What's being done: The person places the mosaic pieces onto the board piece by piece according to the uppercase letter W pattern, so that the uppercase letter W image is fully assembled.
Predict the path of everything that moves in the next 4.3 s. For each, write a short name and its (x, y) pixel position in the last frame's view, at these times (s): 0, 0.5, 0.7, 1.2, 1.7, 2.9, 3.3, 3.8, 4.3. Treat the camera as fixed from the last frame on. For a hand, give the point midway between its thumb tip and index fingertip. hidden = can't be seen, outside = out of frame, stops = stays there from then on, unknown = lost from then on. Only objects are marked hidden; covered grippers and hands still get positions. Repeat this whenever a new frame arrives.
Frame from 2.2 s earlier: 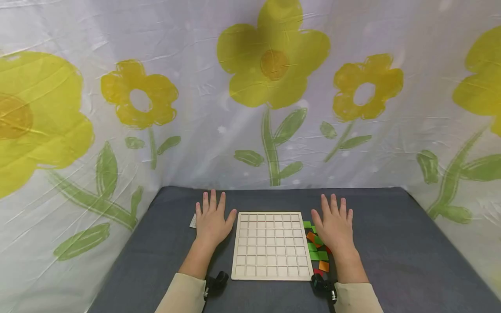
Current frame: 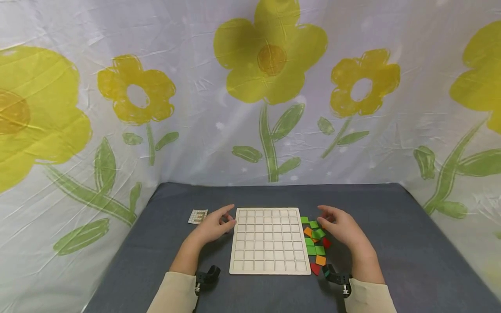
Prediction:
green square tile: (317, 235) (316, 234) (317, 235) (316, 234) hidden (286, 232) (286, 230) stops
left hand: (230, 212) (233, 223) stops
right hand: (310, 213) (310, 230) (310, 234) (311, 234) (309, 225) (283, 232) (280, 231) (280, 229) (283, 226)

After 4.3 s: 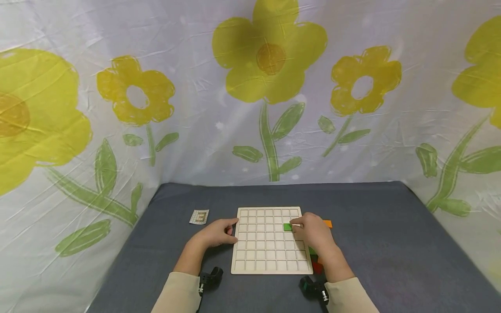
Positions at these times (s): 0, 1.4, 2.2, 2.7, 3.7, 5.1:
orange square tile: (328, 223) (327, 223) (314, 217) (294, 227) (289, 240) (288, 235)
right hand: (284, 225) (323, 222) (309, 218) (290, 227) (284, 239) (283, 238)

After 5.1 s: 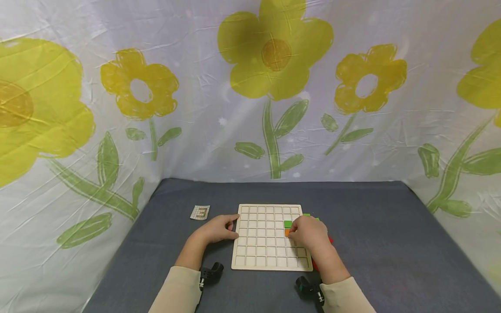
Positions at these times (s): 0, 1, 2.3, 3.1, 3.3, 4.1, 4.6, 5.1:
green square tile: hidden hidden (307, 220) (291, 247) (290, 247) (290, 242) stops
right hand: (284, 235) (304, 220) (299, 221) (285, 246) (284, 246) (284, 244) (285, 243) (295, 234)

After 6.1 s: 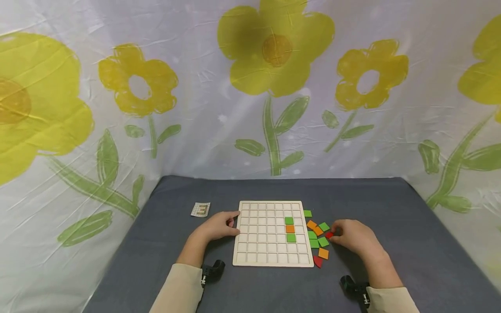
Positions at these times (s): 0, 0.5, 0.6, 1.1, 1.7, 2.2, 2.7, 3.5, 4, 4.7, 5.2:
red quarter-circle tile: (330, 235) (331, 234) (331, 234) (330, 235) (329, 236) (328, 237) (331, 237) (331, 236) (323, 230) (294, 249) (290, 250)
right hand: (323, 237) (324, 235) (323, 234) (324, 238) (322, 236) (320, 236) (323, 238) (321, 237) (312, 231) (289, 250) (283, 251)

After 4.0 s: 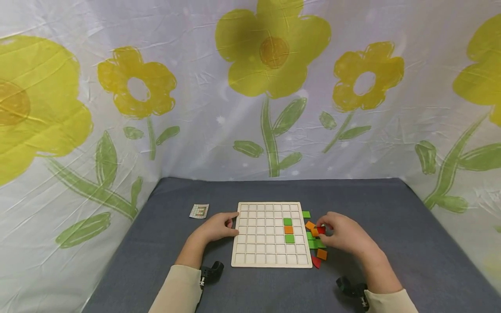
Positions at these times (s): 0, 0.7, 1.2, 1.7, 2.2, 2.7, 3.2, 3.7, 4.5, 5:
red quarter-circle tile: (321, 230) (293, 249) stops
green square tile: (321, 227) (321, 227) (321, 227) (321, 227) (321, 227) (321, 227) (322, 230) (330, 229) (310, 224) (290, 232)
right hand: (311, 232) (287, 250) (282, 252) (284, 250) (288, 243) (307, 229) (316, 230) (325, 231) (306, 226) (286, 233)

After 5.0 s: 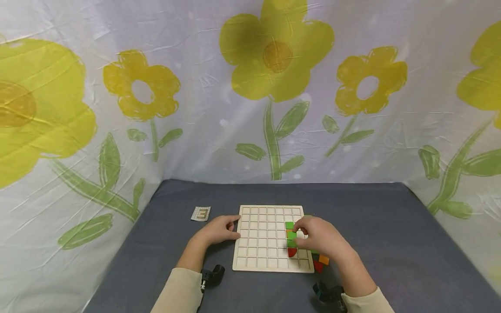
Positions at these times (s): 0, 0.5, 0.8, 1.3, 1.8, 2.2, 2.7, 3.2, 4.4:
green square tile: (292, 236) (282, 252) (281, 256) (282, 257) (281, 253) stops
orange square tile: (318, 237) (318, 237) (318, 237) (318, 237) (318, 237) (318, 237) (318, 236) (318, 236) (299, 230)
right hand: (288, 237) (280, 252) (279, 257) (278, 256) (277, 253) (282, 242) (306, 229) (313, 236) (296, 231)

